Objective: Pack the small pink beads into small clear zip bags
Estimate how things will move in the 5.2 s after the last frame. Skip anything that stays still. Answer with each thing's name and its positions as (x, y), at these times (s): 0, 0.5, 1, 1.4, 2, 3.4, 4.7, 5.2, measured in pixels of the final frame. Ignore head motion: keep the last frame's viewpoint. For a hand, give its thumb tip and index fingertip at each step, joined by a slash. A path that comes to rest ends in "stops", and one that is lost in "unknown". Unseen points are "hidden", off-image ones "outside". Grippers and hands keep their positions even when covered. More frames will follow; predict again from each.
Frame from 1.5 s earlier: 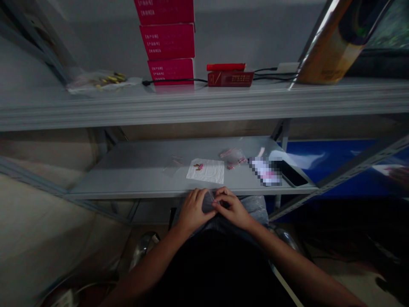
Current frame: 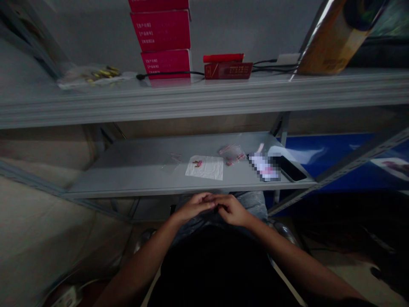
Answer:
small clear zip bag: (210, 201) (206, 201) (206, 203) (205, 202) (190, 168) stops
left hand: (215, 205)/(216, 200) (213, 206)/(215, 197) (211, 205)/(214, 197) (210, 206)/(212, 195) (195, 172)/(193, 165) stops
right hand: (220, 210)/(211, 212) (219, 209)/(205, 202) (219, 210)/(204, 200) (221, 202)/(211, 198) (208, 160)/(204, 160) (204, 163)/(203, 163) (202, 163)/(198, 163) (196, 159)/(196, 164)

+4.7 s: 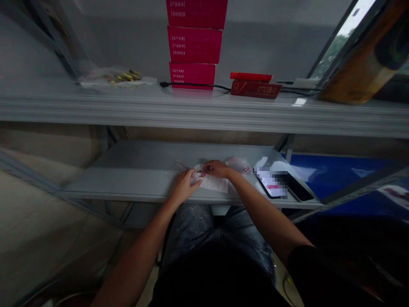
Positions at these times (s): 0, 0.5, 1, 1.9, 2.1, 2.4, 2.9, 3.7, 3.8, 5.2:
small clear zip bag: (196, 177) (195, 177) (183, 173) (185, 178) (185, 177) (186, 178) (187, 183) (188, 183) (189, 184) (216, 211)
left hand: (199, 182)/(198, 174) (199, 181)/(197, 173) (189, 171)/(190, 169) (182, 169)/(194, 172) (181, 168)/(193, 171) (183, 168)/(194, 172) (189, 172)/(195, 174) stops
right hand: (207, 172)/(203, 172) (202, 168)/(201, 173) (204, 176)/(204, 174) (207, 164)/(204, 165) (207, 171)/(206, 170) (209, 172)/(207, 171) (198, 164)/(196, 167) (203, 165)/(201, 166) (203, 160)/(201, 160) (223, 205)/(222, 209)

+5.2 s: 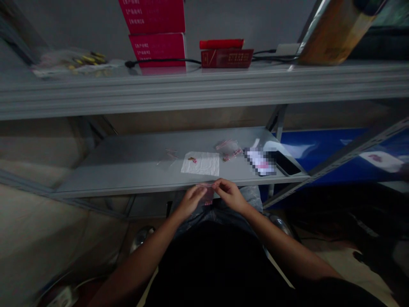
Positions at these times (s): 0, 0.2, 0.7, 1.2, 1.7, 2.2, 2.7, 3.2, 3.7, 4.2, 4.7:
small clear zip bag: (208, 194) (207, 196) (207, 194) (207, 195) (207, 194) (207, 191) (208, 198) (204, 191) (206, 193) (226, 148) (227, 148)
right hand: (213, 187)/(213, 191) (211, 189)/(211, 193) (210, 192)/(209, 194) (211, 192)/(210, 193) (212, 190)/(211, 192) (212, 190)/(212, 190) (212, 195)/(210, 196) (213, 190)/(214, 191) (212, 190)/(211, 188) (231, 144)/(231, 138) (224, 176)/(221, 175)

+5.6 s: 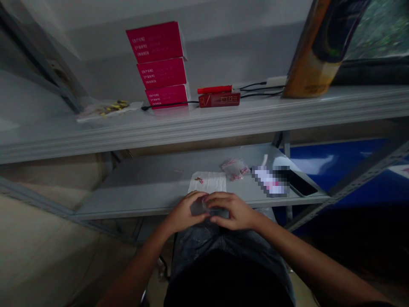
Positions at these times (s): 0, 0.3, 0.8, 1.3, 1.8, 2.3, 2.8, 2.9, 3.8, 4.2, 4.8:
small clear zip bag: (201, 206) (196, 198) (190, 190) (186, 183) (189, 185) (190, 186) (190, 186) (190, 185) (188, 185) (185, 181) (184, 185)
left hand: (207, 214)/(210, 197) (210, 222)/(216, 208) (202, 206)/(212, 192) (192, 187)/(191, 180) (195, 187)/(193, 181) (196, 188)/(194, 182) (196, 188)/(195, 182) (196, 188)/(194, 182) (195, 187)/(193, 181) (194, 182)/(192, 178) (187, 176)/(191, 177)
right hand: (212, 221)/(204, 211) (203, 242)/(198, 222) (202, 225)/(196, 212) (203, 177)/(200, 178) (201, 177)/(200, 177) (204, 176)/(201, 176) (203, 171)/(201, 172) (200, 173)/(198, 174) (206, 177)/(202, 177) (202, 166)/(198, 166) (207, 177)/(205, 176)

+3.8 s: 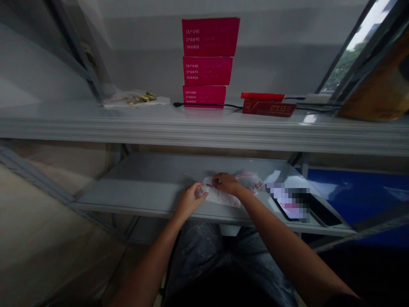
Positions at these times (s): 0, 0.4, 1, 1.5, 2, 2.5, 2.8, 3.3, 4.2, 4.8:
small clear zip bag: (200, 191) (198, 186) (197, 191) (199, 196) (199, 198) (200, 198) (199, 200) (221, 221) (229, 235) (231, 240)
left hand: (206, 194)/(204, 187) (206, 188)/(203, 183) (200, 181)/(204, 183) (207, 189)/(208, 188) (206, 188)/(209, 186) (208, 190)/(209, 187) (207, 189)/(208, 187) (221, 203)/(230, 200) (220, 221)/(220, 223) (224, 227)/(226, 232)
right hand: (216, 185)/(212, 184) (216, 173)/(212, 172) (219, 185)/(216, 184) (218, 178)/(216, 178) (218, 182)/(217, 183) (216, 175)/(215, 176) (211, 179)/(209, 181) (228, 218)/(224, 216) (226, 227)/(223, 225) (225, 228)/(223, 228)

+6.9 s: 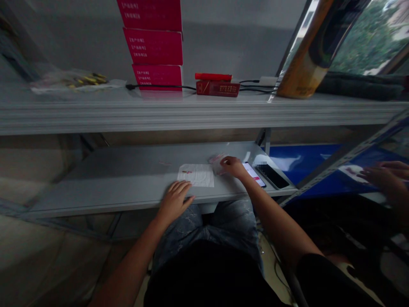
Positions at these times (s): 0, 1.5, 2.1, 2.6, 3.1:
small clear zip bag: (164, 165) (166, 170) (198, 215) (200, 220) hidden
left hand: (194, 197)/(194, 186) (172, 171)/(167, 164) (199, 221)/(200, 201) (201, 222)/(204, 207) (198, 234)/(209, 215)
right hand: (223, 163)/(223, 165) (216, 197)/(214, 199) (201, 218)/(202, 221) (203, 221)/(197, 220) (198, 250)/(192, 237)

